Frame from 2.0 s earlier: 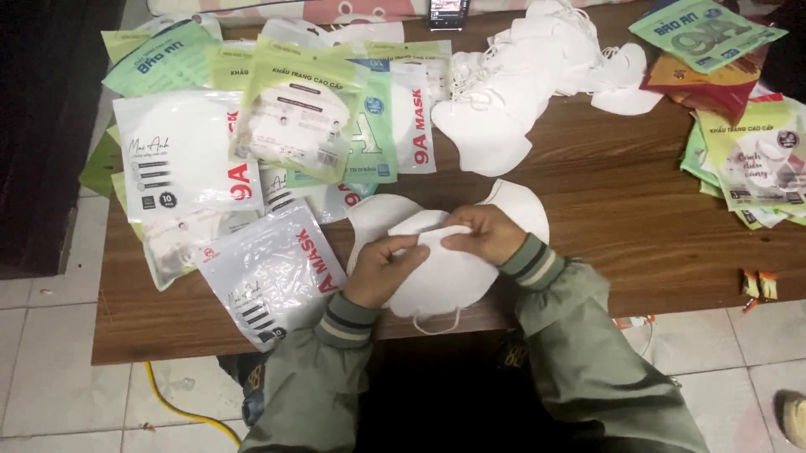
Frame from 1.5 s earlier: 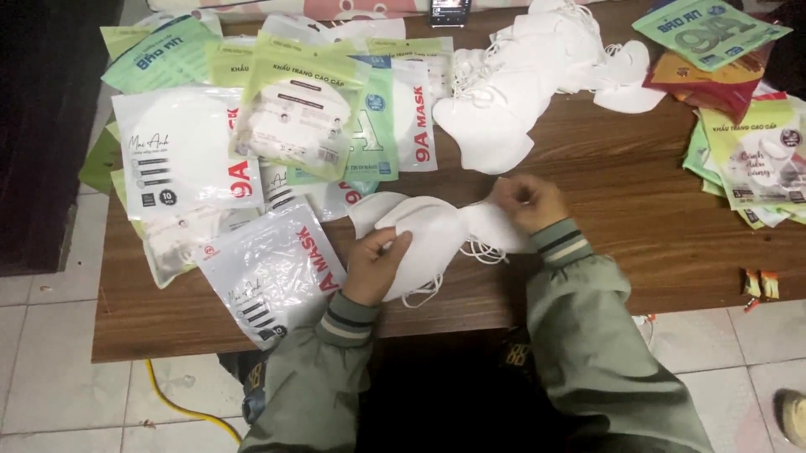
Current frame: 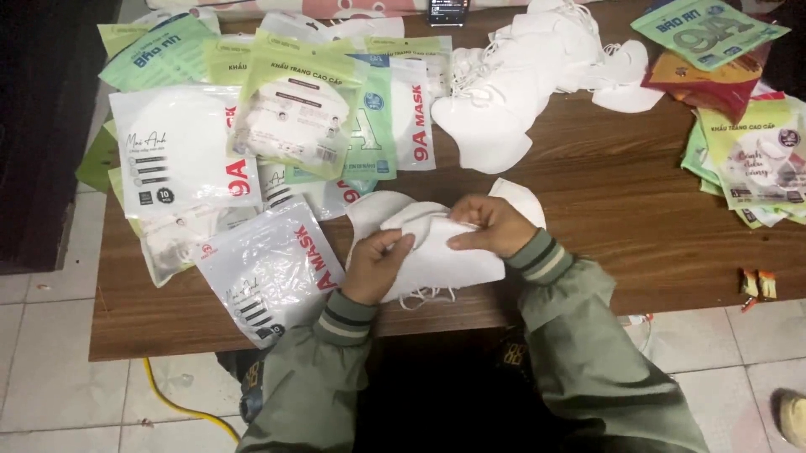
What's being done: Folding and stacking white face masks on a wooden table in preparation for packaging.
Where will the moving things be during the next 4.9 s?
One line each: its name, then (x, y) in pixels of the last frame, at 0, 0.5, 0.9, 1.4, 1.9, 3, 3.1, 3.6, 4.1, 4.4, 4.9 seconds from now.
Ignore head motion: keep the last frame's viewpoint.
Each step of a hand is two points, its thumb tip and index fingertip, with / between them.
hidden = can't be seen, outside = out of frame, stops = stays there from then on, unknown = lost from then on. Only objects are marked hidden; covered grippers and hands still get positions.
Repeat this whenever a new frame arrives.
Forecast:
stack of white face masks: (413, 242) (427, 257) (427, 253) (422, 247) (424, 246) (414, 241) (414, 240) (406, 236) (414, 241) (425, 254) (428, 254)
white face mask: (519, 208) (519, 208) (519, 208) (498, 219) (497, 219) (495, 205) (495, 204) (484, 239) (443, 260) (439, 264) (437, 258)
left hand: (408, 233)/(416, 232) (421, 240)/(428, 239) (410, 240)/(419, 239) (403, 236)/(410, 236) (404, 236)/(412, 235) (396, 231)/(402, 233) (396, 230)/(403, 232) (393, 229)/(399, 229) (409, 234)/(416, 232) stops
right hand: (448, 243)/(451, 223) (433, 250)/(435, 224) (438, 232)/(442, 209) (513, 213)/(525, 192) (512, 214)/(519, 200) (513, 186)/(521, 177) (512, 184)/(522, 172) (494, 200)/(499, 194) (442, 230)/(441, 226) (436, 233)/(436, 229) (443, 223)/(445, 216)

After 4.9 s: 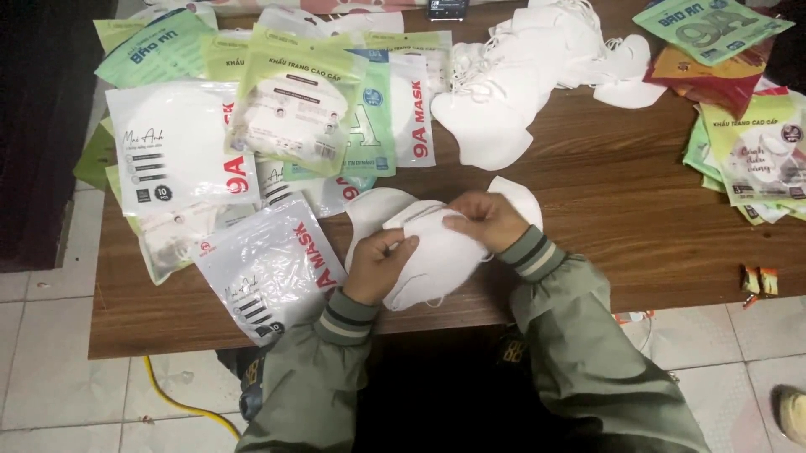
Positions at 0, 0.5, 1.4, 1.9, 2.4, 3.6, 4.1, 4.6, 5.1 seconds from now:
stack of white face masks: (428, 252) (418, 244) (413, 238) (410, 239) (427, 252) (423, 245) (406, 234) (424, 252) (427, 256)
white face mask: (516, 205) (495, 217) (515, 171) (450, 248) (440, 259) hidden hidden hidden hidden
white face mask: hidden hidden (508, 210) (508, 210) (508, 210) (495, 217) (503, 209) (438, 260) (434, 261)
left hand: (411, 236)/(417, 235) (403, 229)/(409, 227) (395, 224)/(402, 223) (406, 229)/(412, 227) (415, 235)/(422, 235) (406, 232)/(412, 230) (388, 221)/(396, 222) (416, 235)/(420, 233) (419, 239)/(423, 235)
right hand: (443, 220)/(445, 214) (504, 209)/(519, 186) (536, 158)/(543, 152) (453, 223)/(456, 219) (435, 232)/(442, 230) (507, 206)/(512, 193) (526, 189)/(536, 176) (436, 242)/(438, 219) (432, 235)/(437, 211)

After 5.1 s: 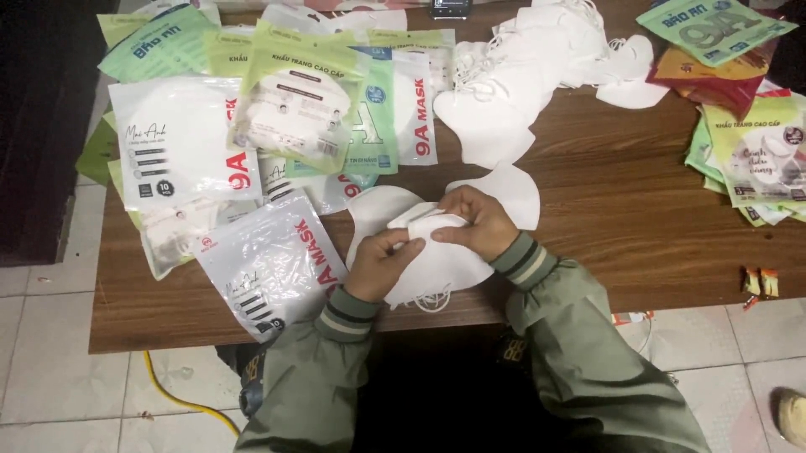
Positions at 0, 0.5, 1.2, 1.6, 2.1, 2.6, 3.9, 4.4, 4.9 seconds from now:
stack of white face masks: (428, 254) (417, 244) (416, 242) (407, 230) (425, 245) (407, 275) (464, 225) (468, 216) (468, 216)
white face mask: (508, 195) (484, 197) (489, 199) (514, 165) (445, 238) (435, 253) hidden hidden hidden
left hand: (421, 237)/(425, 233) (405, 231)/(407, 226) (396, 223)/(403, 223) (381, 210)/(383, 199) (414, 208)/(418, 200) (425, 224)/(429, 213) (388, 193)/(394, 176) (391, 194)/(397, 186) (391, 191)/(396, 186)
right hand: (434, 234)/(439, 209) (476, 193)/(483, 180) (509, 196)/(521, 184) (540, 161)/(552, 153) (457, 221)/(459, 217) (441, 231)/(441, 225) (481, 202)/(493, 160) (484, 195)/(487, 169) (486, 173)/(487, 164)

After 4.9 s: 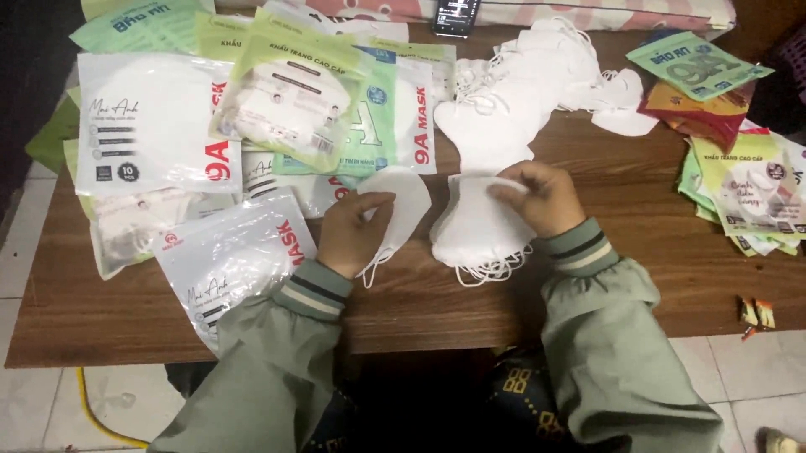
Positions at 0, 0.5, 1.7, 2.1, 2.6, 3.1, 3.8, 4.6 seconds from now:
small bunch of white face masks: (393, 216) (408, 237) (411, 233) (411, 232) (411, 232) (396, 220) (417, 243) (420, 242)
white face mask: (482, 219) (433, 243) hidden hidden hidden hidden hidden hidden
white face mask: hidden hidden (487, 221) (487, 221) (487, 218) (487, 227) (439, 247) (428, 246)
left hand: (389, 200)/(393, 196) (420, 212)/(417, 208) (399, 209)/(403, 214) (398, 209)/(402, 214) (401, 208)/(405, 212) (384, 204)/(388, 207) (416, 218)/(422, 219) (411, 214)/(416, 218)
right hand: (492, 188)/(494, 179) (446, 205)/(443, 199) (486, 217)/(494, 180) (479, 219)/(497, 178) (484, 217)/(502, 174) (490, 201)/(488, 193) (448, 213)/(449, 208) (442, 215)/(439, 207)

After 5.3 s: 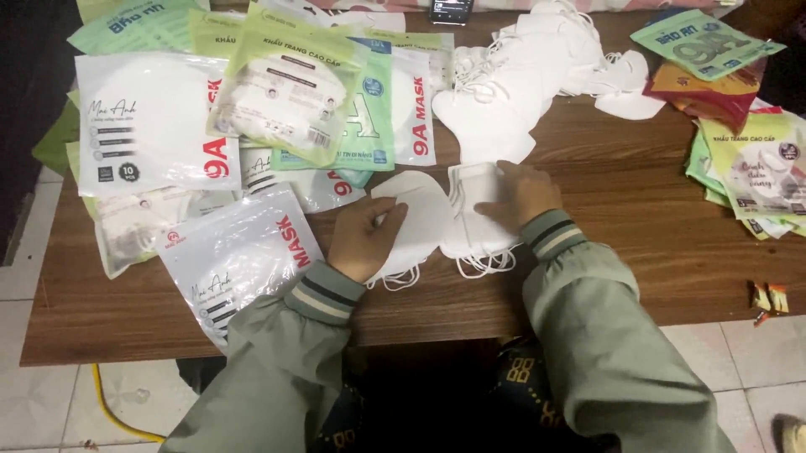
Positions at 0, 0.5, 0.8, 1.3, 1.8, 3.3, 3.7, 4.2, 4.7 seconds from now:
small bunch of white face masks: (411, 226) (411, 226) (405, 223) (400, 224) (418, 238) (396, 218) (415, 241) (424, 245) (407, 227)
white face mask: (485, 211) (485, 210) (491, 202) (459, 242) (433, 242) hidden hidden hidden hidden
white face mask: hidden hidden hidden hidden hidden (486, 221) (439, 246) (432, 250) hidden
right hand: (479, 206)/(500, 163) (480, 203)/(496, 165) (511, 166)/(508, 155) (462, 204)/(457, 200) (432, 207)/(428, 203) (494, 196)/(487, 188) (442, 214)/(438, 206) (429, 218)/(427, 206) (481, 206)/(487, 175)

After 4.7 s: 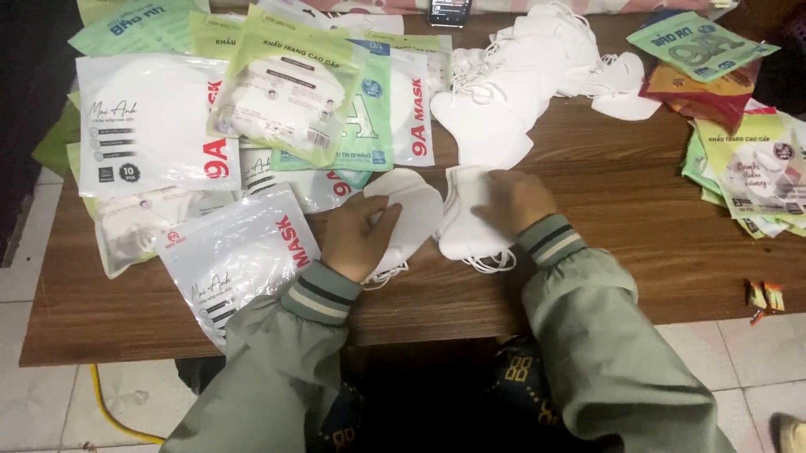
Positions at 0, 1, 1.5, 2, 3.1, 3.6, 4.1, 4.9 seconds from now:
small bunch of white face masks: (405, 226) (406, 226) (399, 224) (410, 242) (411, 228) (411, 229) (404, 236) (417, 242)
white face mask: (480, 214) (479, 215) (478, 216) (439, 245) hidden hidden hidden hidden
white face mask: hidden hidden hidden hidden (485, 221) (486, 226) (446, 250) (427, 240)
left hand: (393, 208)/(396, 206) (395, 208)/(398, 208) (391, 206)/(392, 205) (408, 214)/(407, 213) (400, 208)/(398, 203) (398, 208)/(397, 205) (405, 214)/(405, 210) (413, 213)/(410, 211)
right hand: (479, 206)/(485, 175) (479, 212)/(486, 184) (487, 190)/(482, 180) (442, 222)/(439, 215) (490, 213)/(491, 181) (487, 205)/(492, 185) (456, 229)/(450, 219) (427, 216)/(425, 207)

